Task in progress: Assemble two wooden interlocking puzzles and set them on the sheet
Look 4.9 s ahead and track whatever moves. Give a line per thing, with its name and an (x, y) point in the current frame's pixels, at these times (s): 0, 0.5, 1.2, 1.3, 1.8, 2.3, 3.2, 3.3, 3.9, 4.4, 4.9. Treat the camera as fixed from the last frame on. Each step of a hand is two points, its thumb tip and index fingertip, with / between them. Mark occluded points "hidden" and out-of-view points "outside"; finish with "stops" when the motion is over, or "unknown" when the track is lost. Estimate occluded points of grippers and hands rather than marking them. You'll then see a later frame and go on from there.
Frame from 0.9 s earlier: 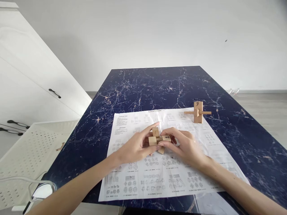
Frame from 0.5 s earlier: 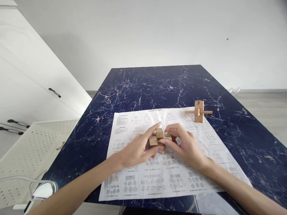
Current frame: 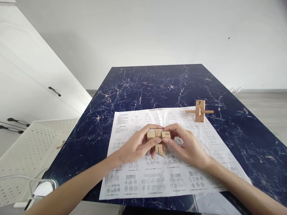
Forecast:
light wooden cross puzzle (pieces 1 and 3): (158, 138) (158, 141) (158, 138) (158, 138) (158, 139) (158, 139) (147, 122) (146, 122) (152, 127) stops
notched wooden piece marked 2: (163, 150) (163, 150) (163, 150) (163, 150) (163, 150) (163, 150) (163, 150) (163, 150) (169, 131) (166, 131) (165, 134)
left hand: (162, 139)/(164, 130) (168, 157)/(165, 135) (168, 158)/(166, 138) (168, 159)/(166, 138) (168, 159)/(165, 137) (169, 159)/(164, 141) (159, 134)/(152, 119) (158, 132)/(152, 118) (163, 142)/(156, 120) (162, 139)/(155, 120) (164, 141)/(155, 120)
right hand: (163, 139)/(162, 135) (162, 136)/(166, 146) (163, 137)/(165, 142) (163, 137)/(165, 142) (164, 137)/(165, 143) (164, 137)/(165, 142) (161, 154)/(162, 130) (161, 161)/(159, 134) (174, 130)/(161, 125) (168, 126)/(168, 139) (166, 129)/(168, 153)

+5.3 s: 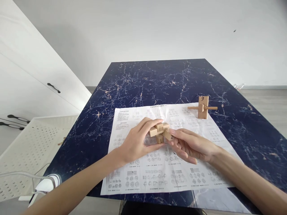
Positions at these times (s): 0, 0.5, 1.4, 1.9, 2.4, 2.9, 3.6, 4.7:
light wooden cross puzzle (pieces 1 and 3): (159, 130) (161, 133) (161, 134) (159, 137) (180, 108) (181, 111) (186, 110) (186, 110)
notched wooden piece marked 2: (167, 134) (164, 138) (162, 134) (163, 142) (180, 111) (181, 111) (186, 110) (186, 110)
left hand: (167, 146)/(165, 122) (168, 151)/(167, 125) (171, 153)/(168, 128) (165, 152)/(169, 126) (162, 136)/(160, 119) (161, 137)/(163, 133) (161, 140)/(163, 140) (161, 145)/(158, 148)
right hand: (167, 130)/(171, 148) (166, 132)/(177, 156) (167, 134)/(167, 133) (165, 133)/(169, 142) (181, 116)/(183, 117) (174, 120)/(174, 124) (174, 120)/(174, 123) (160, 135)/(164, 144)

